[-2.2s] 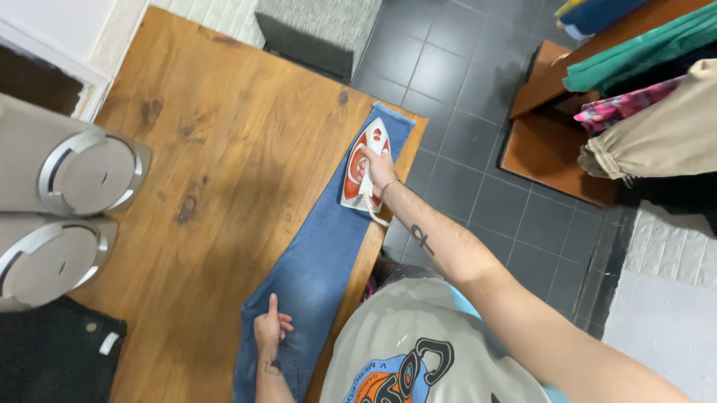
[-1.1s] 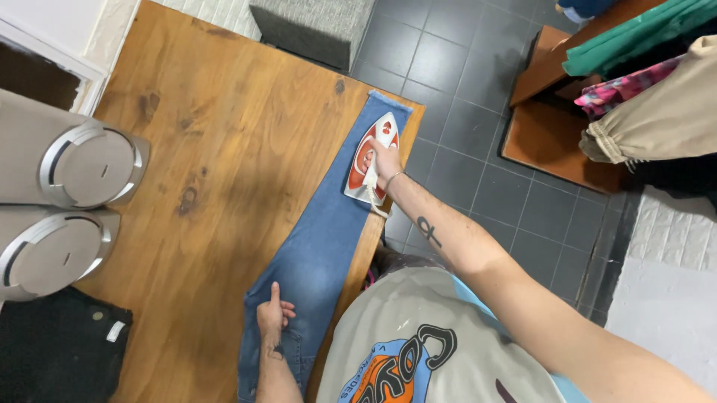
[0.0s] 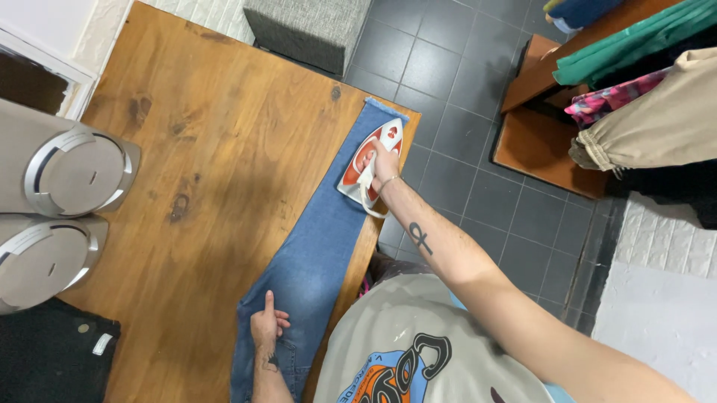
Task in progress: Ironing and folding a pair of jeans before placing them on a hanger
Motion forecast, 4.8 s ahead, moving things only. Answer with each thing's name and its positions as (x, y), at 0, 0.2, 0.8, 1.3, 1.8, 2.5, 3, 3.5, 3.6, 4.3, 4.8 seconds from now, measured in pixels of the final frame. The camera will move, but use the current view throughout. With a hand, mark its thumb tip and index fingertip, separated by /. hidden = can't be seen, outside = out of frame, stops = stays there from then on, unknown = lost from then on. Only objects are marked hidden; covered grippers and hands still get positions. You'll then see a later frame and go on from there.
red and white steam iron: (372, 165) (364, 183) (366, 165) (370, 160) (338, 211) (309, 252) (344, 191) (381, 130) (386, 123) (360, 200) (403, 134)
left hand: (269, 291)/(288, 318) (269, 293)/(288, 319) (269, 293)/(289, 318) (270, 292)/(290, 318) (274, 288)/(292, 310) (275, 291)/(294, 312) (275, 289)/(294, 313) (275, 287)/(294, 312) (275, 286)/(293, 311) (272, 289)/(293, 308) (305, 316)/(308, 321)
right hand: (372, 138)/(376, 148) (356, 161)/(361, 168) (358, 147)/(362, 152) (361, 138)/(365, 144) (343, 204)/(355, 201) (318, 247)/(319, 222) (352, 183)/(356, 165) (382, 118)/(391, 105) (386, 111)/(398, 100) (364, 179)/(368, 194) (402, 116)/(409, 121)

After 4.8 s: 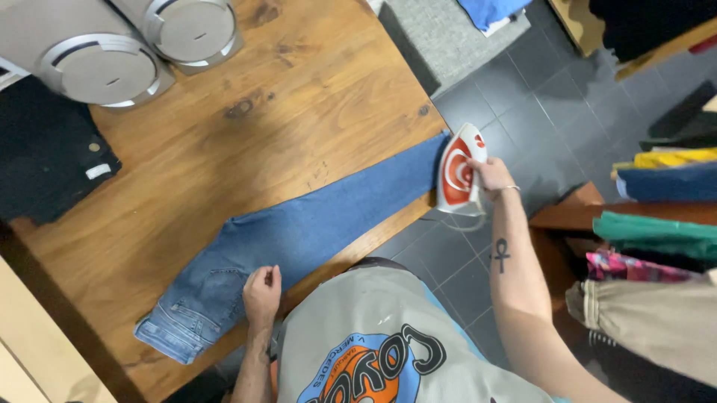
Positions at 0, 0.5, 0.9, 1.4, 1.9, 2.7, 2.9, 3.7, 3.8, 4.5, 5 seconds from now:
red and white steam iron: (460, 170) (453, 83) (397, 90) (379, 89) stops
blue jeans: (294, 233) (294, 233) (294, 233) (294, 233) (306, 222) (301, 209) (304, 196) (316, 222) (313, 226) (300, 230) (300, 230)
left hand: (274, 265)/(273, 271) (292, 298)/(291, 293) (308, 319)/(306, 314) (301, 318)/(297, 313) (234, 286)/(220, 276) (190, 275)/(181, 262) (166, 299)/(156, 289) (219, 289)/(198, 297) (220, 290)/(200, 292) (263, 278)/(242, 284) (265, 285)/(246, 288)
right hand: (464, 158)/(467, 166) (475, 84)/(475, 83) (410, 104)/(411, 82) (393, 108)/(390, 83) (395, 154)/(394, 139) (418, 156)/(420, 147) (440, 146)/(442, 141) (426, 173)/(429, 165) (428, 176)/(429, 168) (411, 173)/(441, 150) (417, 165)/(454, 136)

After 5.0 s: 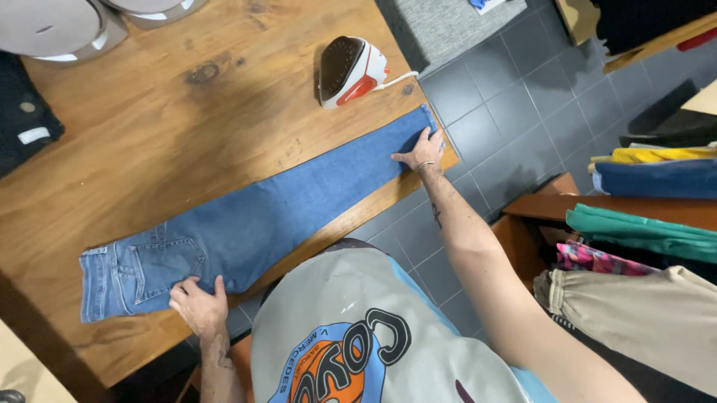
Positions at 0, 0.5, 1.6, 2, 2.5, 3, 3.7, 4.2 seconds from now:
red and white steam iron: (351, 72) (351, 72) (229, 242) (222, 254) (214, 243) (220, 231) (225, 251) (236, 259)
left hand: (218, 278)/(197, 280) (241, 282)/(237, 277) (183, 270)/(165, 262) (171, 271)/(142, 252) (157, 268)/(136, 247) (152, 261)/(141, 242) (149, 260)/(142, 241) (144, 263)/(138, 243)
right hand: (389, 157)/(429, 129) (373, 105)/(388, 65) (217, 244)/(213, 213) (212, 258)/(208, 230) (201, 252)/(197, 224) (210, 237)/(208, 208) (220, 272)/(203, 247) (238, 281)/(216, 263)

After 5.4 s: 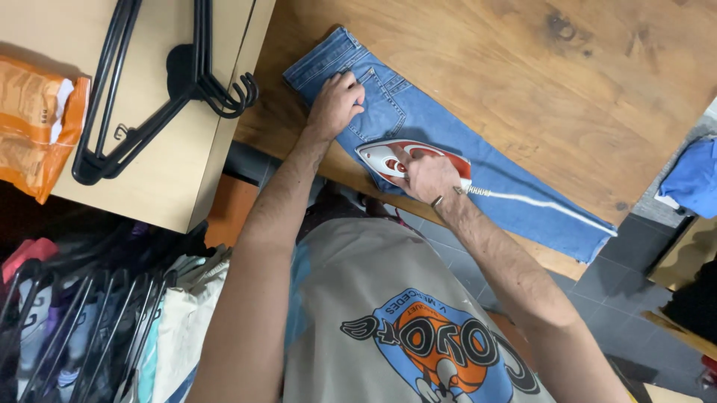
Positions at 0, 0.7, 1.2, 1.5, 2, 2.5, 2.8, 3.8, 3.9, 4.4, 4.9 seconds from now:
red and white steam iron: (413, 167) (448, 173) (459, 159) (464, 158) (496, 176) (503, 184) (506, 185) (457, 178) (455, 180) (473, 176) (486, 171)
left hand: (362, 110)/(357, 101) (383, 109)/(389, 101) (399, 127)/(403, 96) stops
right hand: (393, 179)/(393, 147) (427, 176)/(437, 145) (442, 159)/(458, 132) (446, 161)/(461, 142) (474, 180)/(488, 168) (487, 187)/(500, 166) (490, 185)/(504, 165) (438, 196)/(433, 167) (435, 200)/(427, 174) (457, 182)/(467, 151) (470, 172)/(483, 148)

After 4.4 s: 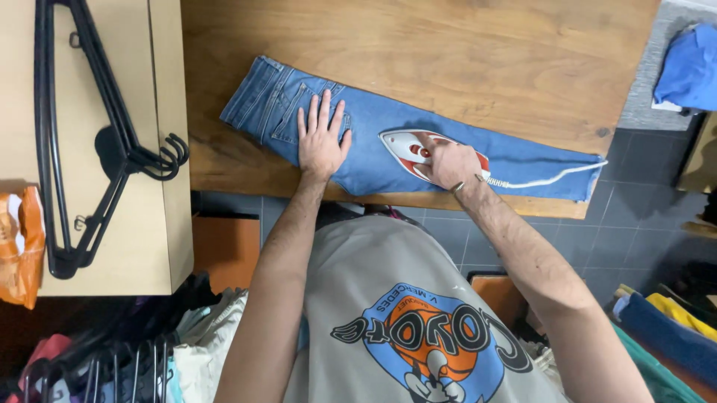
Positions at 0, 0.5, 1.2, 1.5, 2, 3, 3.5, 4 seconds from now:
red and white steam iron: (432, 157) (444, 147) (466, 163) (474, 155) (555, 150) (474, 184) (421, 171) (451, 178)
left hand: (349, 132)/(343, 102) (350, 133)/(344, 103) (352, 135)/(348, 104) (352, 135)/(346, 106) (350, 139)/(348, 108) (374, 144)/(352, 146) (366, 112)/(342, 137) (376, 114)/(349, 141)
right hand: (418, 167)/(419, 135) (429, 154)/(434, 126) (452, 175)/(463, 171) (459, 157)/(471, 141) (544, 164)/(560, 132) (476, 186)/(473, 189) (424, 155)/(421, 163) (464, 164)/(457, 170)

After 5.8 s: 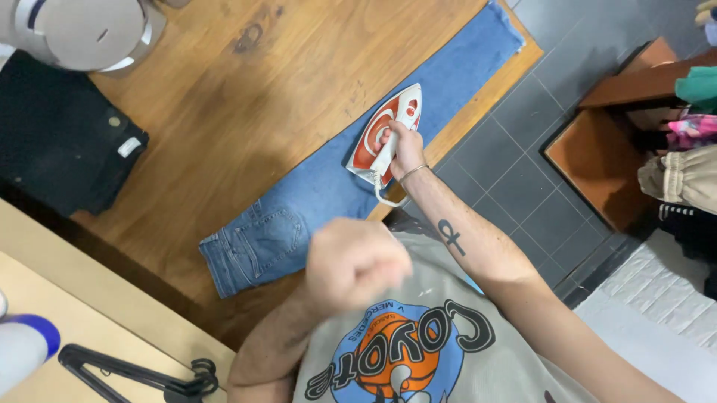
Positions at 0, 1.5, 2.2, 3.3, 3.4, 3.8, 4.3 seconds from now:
red and white steam iron: (387, 137) (421, 96) (457, 54) (395, 146) (396, 145) (414, 130) (465, 88)
left hand: (401, 267)/(408, 281) (318, 173)/(312, 197) stops
right hand: (389, 122)/(391, 131) (422, 76)/(424, 86) (464, 29)/(465, 40) (386, 132)/(390, 139) (384, 136)/(387, 142) (408, 116)/(409, 124) (475, 59)/(472, 70)

